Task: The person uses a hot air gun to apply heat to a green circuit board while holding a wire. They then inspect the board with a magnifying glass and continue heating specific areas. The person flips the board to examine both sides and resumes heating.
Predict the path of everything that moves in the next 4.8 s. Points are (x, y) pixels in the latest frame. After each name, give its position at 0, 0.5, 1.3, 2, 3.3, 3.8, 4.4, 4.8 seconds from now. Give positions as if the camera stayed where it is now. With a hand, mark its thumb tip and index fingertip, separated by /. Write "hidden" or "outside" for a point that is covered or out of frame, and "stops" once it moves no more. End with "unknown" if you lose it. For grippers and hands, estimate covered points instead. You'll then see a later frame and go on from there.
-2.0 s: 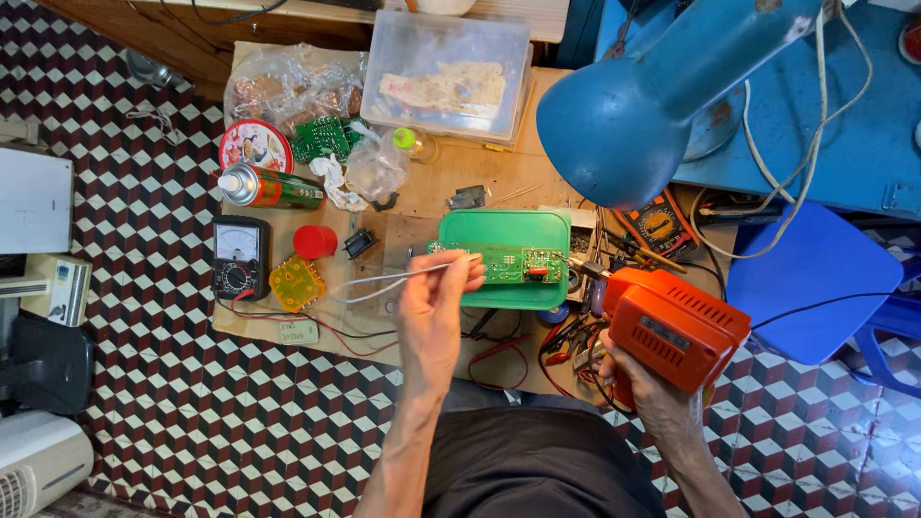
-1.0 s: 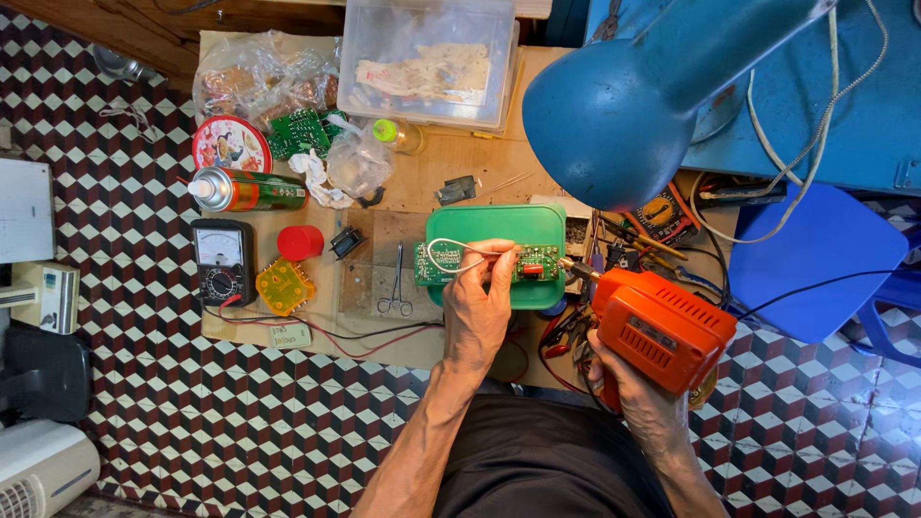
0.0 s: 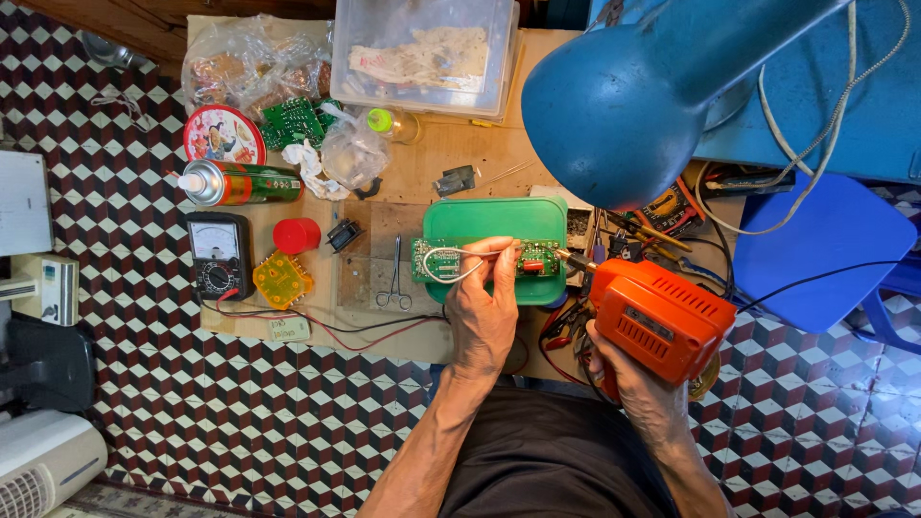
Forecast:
orange soldering gun: (658, 321) (655, 320) (654, 319) (651, 317) (664, 318) (683, 325) (672, 329) (664, 327)
white looped wire: (453, 260) (465, 262) (465, 258) (466, 258) (538, 232) (534, 230) (517, 231) (475, 234)
left hand: (511, 254)/(507, 245) (516, 256)/(512, 247) (515, 254)/(511, 245) (515, 255)/(511, 246) (536, 250)/(533, 240) (535, 251)/(536, 234) (531, 247)/(527, 236) (517, 252)/(512, 239)
right hand: (597, 336)/(599, 324) (594, 334)/(595, 321) (598, 339)/(597, 324) (595, 333)/(594, 322) (604, 332)/(603, 319) (617, 334)/(614, 323) (609, 341)/(603, 326) (603, 339)/(602, 328)

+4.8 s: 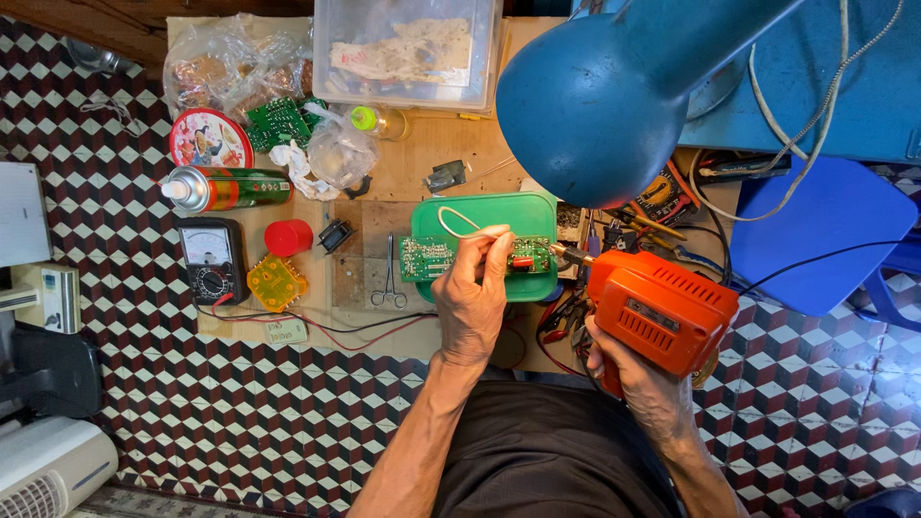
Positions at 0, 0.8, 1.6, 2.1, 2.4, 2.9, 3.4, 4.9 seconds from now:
orange soldering gun: (658, 312) (652, 310) (649, 311) (646, 311) (646, 310) (681, 319) (675, 324) (656, 306)
white looped wire: (463, 226) (458, 235) (466, 238) (473, 239) (506, 246) (527, 226) (507, 237) (449, 248)
left hand: (506, 243)/(501, 230) (505, 248)/(498, 237) (507, 246)/(503, 238) (507, 245)/(506, 236) (519, 249)/(512, 241) (525, 244)/(522, 231) (523, 245)/(519, 233) (498, 243)/(494, 235)
right hand: (597, 327)/(596, 316) (591, 326)/(592, 318) (588, 325)/(589, 316) (590, 328)/(590, 321) (590, 330)/(590, 323) (615, 335)/(611, 328) (610, 337)/(608, 330) (591, 321)/(591, 315)

